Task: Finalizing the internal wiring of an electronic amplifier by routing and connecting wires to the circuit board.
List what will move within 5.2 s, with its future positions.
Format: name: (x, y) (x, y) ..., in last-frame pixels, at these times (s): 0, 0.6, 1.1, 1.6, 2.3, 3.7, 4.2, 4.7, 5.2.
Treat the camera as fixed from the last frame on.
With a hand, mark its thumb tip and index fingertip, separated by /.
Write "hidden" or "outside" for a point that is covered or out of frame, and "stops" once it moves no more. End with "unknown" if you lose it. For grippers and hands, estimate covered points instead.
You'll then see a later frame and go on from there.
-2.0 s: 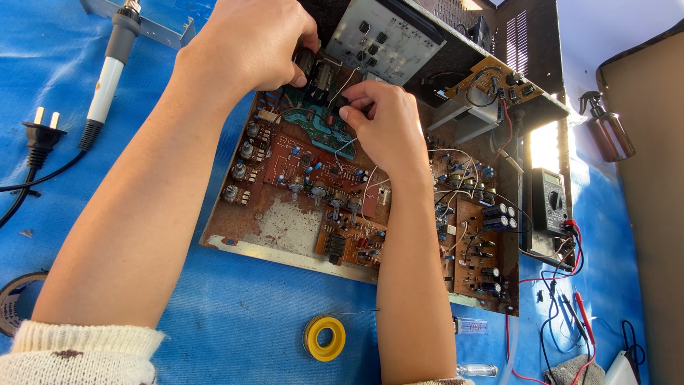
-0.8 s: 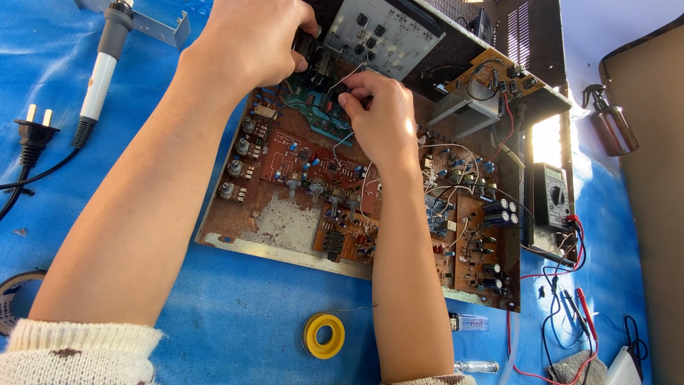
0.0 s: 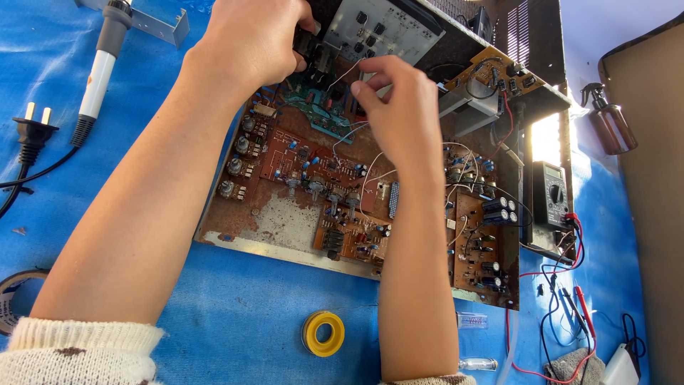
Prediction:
green circuit board with black jacks: (315, 103) (317, 108) (317, 108) (317, 108) (313, 108) (315, 105) (311, 106) (319, 119) (319, 119)
left hand: (301, 64)/(307, 26) (314, 54)/(309, 56) (316, 97)/(318, 102) (320, 50)/(331, 59) (323, 57)/(328, 51) (304, 47)/(324, 49) (299, 54)/(321, 54) (325, 20)/(312, 22) (315, 106)/(277, 91)
right hand: (357, 84)/(360, 68) (357, 101)/(348, 103) (365, 102)/(355, 106) (371, 85)/(360, 85) (342, 80)/(331, 71) (336, 82)/(332, 83) (341, 82)/(332, 85) (444, 100)/(428, 83) (491, 172)/(468, 156)

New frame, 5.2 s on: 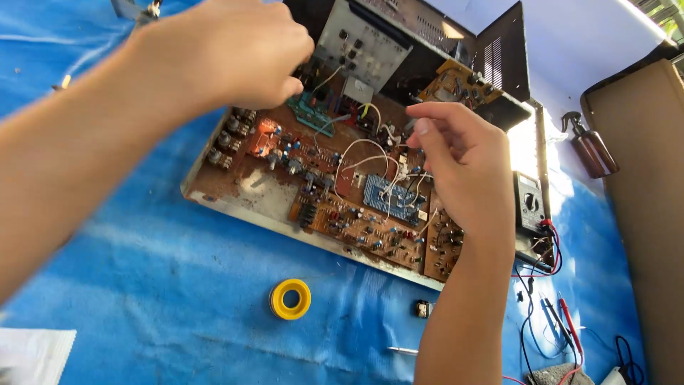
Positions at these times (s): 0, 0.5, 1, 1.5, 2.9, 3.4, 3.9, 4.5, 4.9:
left hand: (292, 84)/(263, 72) (261, 184)/(312, 95) (263, 183)/(314, 94) (258, 171)/(311, 94) (263, 160)/(322, 95) (261, 161)/(324, 99) (265, 156)/(321, 97) (221, 175)/(293, 94) (223, 161)/(290, 80)
right hand: (425, 126)/(407, 115) (358, 183)/(351, 127) (338, 193)/(346, 146) (339, 193)/(343, 143) (342, 192)/(354, 140) (342, 191)/(354, 140) (341, 187)/(351, 131) (381, 172)/(386, 147) (430, 184)/(445, 165)

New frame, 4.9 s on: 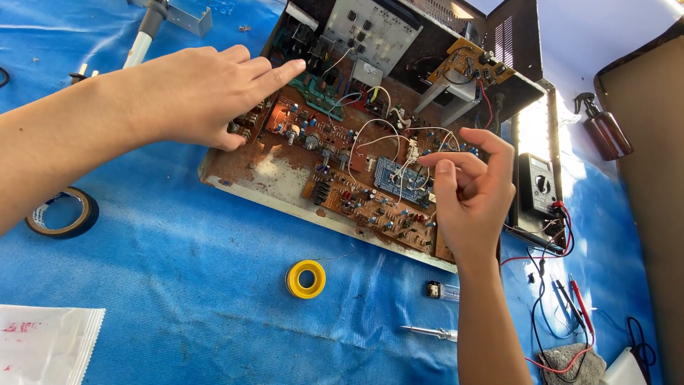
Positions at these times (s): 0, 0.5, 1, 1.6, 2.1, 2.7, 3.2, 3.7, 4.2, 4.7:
left hand: (237, 146)/(302, 63) (235, 143)/(299, 50) (255, 163)/(312, 66) (312, 224)/(335, 137) (312, 219)/(329, 135) (311, 221)/(325, 140) (325, 172)/(336, 104) (365, 90)/(380, 62) (376, 116)/(419, 72) (373, 124)/(411, 83)
right hand: (444, 163)/(460, 143) (504, 177)/(532, 162) (481, 191)/(485, 171) (453, 241)/(466, 231) (427, 259)/(439, 241) (430, 260)/(442, 238) (530, 184)/(554, 202) (547, 173)/(557, 176) (587, 171)/(591, 177) (614, 173)/(615, 179)

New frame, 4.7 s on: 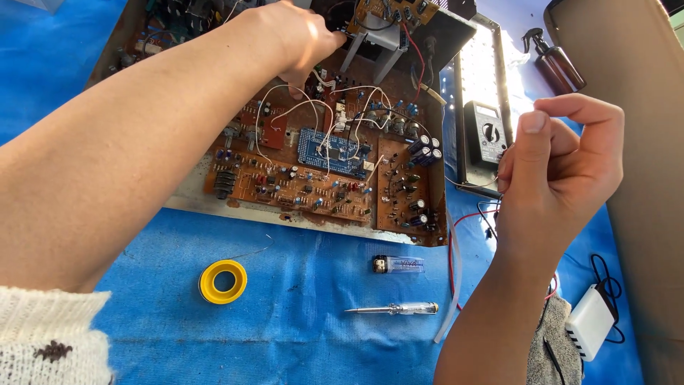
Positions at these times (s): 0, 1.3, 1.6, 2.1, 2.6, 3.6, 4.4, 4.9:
left hand: (295, 95)/(332, 40) (295, 99)/(329, 23) (278, 83)/(330, 30) (277, 87)/(331, 25) (276, 84)/(331, 30) (346, 123)/(342, 55) (343, 126)/(354, 53) (339, 122)/(353, 55)
right hand: (535, 108)/(538, 116) (546, 109)/(552, 118) (541, 112)/(552, 119) (528, 113)/(546, 119) (532, 111)/(548, 118) (540, 109)/(556, 115) (539, 110)/(557, 116) (546, 109)/(562, 115)

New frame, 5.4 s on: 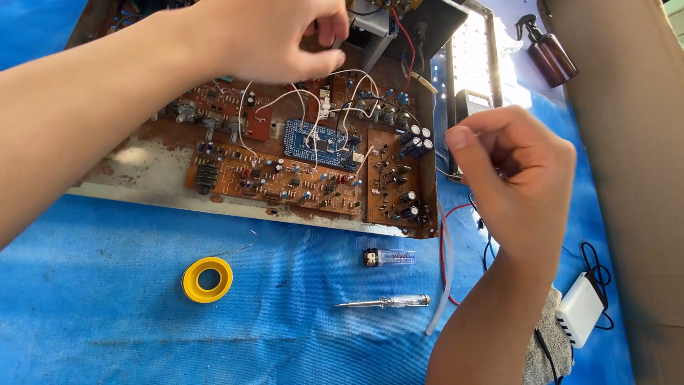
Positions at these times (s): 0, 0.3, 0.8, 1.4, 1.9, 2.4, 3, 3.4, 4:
left hand: (338, 61)/(331, 43) (301, 147)/(262, 120) (296, 156)/(274, 120) (294, 154)/(263, 120) (298, 133)/(259, 114) (236, 131)/(229, 101) (196, 167)/(193, 134) (193, 194)/(199, 152) (151, 222)/(163, 176)
right hand: (453, 129)/(453, 142) (414, 160)/(392, 155) (365, 172)/(349, 164) (431, 164)/(404, 148) (475, 155)/(456, 146) (416, 156)/(422, 121) (417, 154)/(424, 127) (443, 148)/(452, 111) (423, 109)/(417, 109)

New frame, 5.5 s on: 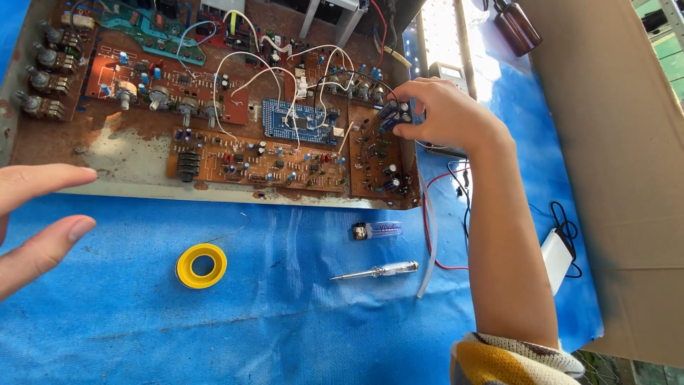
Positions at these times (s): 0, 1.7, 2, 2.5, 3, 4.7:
left hand: (84, 222)/(88, 174) (75, 240)/(77, 186) (137, 241)/(145, 183) (226, 200)/(180, 131) (220, 186)/(174, 110) unknown
right hand: (395, 131)/(391, 97) (533, 65)/(525, 57) (523, 101)/(504, 98) (488, 123)/(472, 124) (491, 124)/(475, 127) (477, 97)/(468, 150)

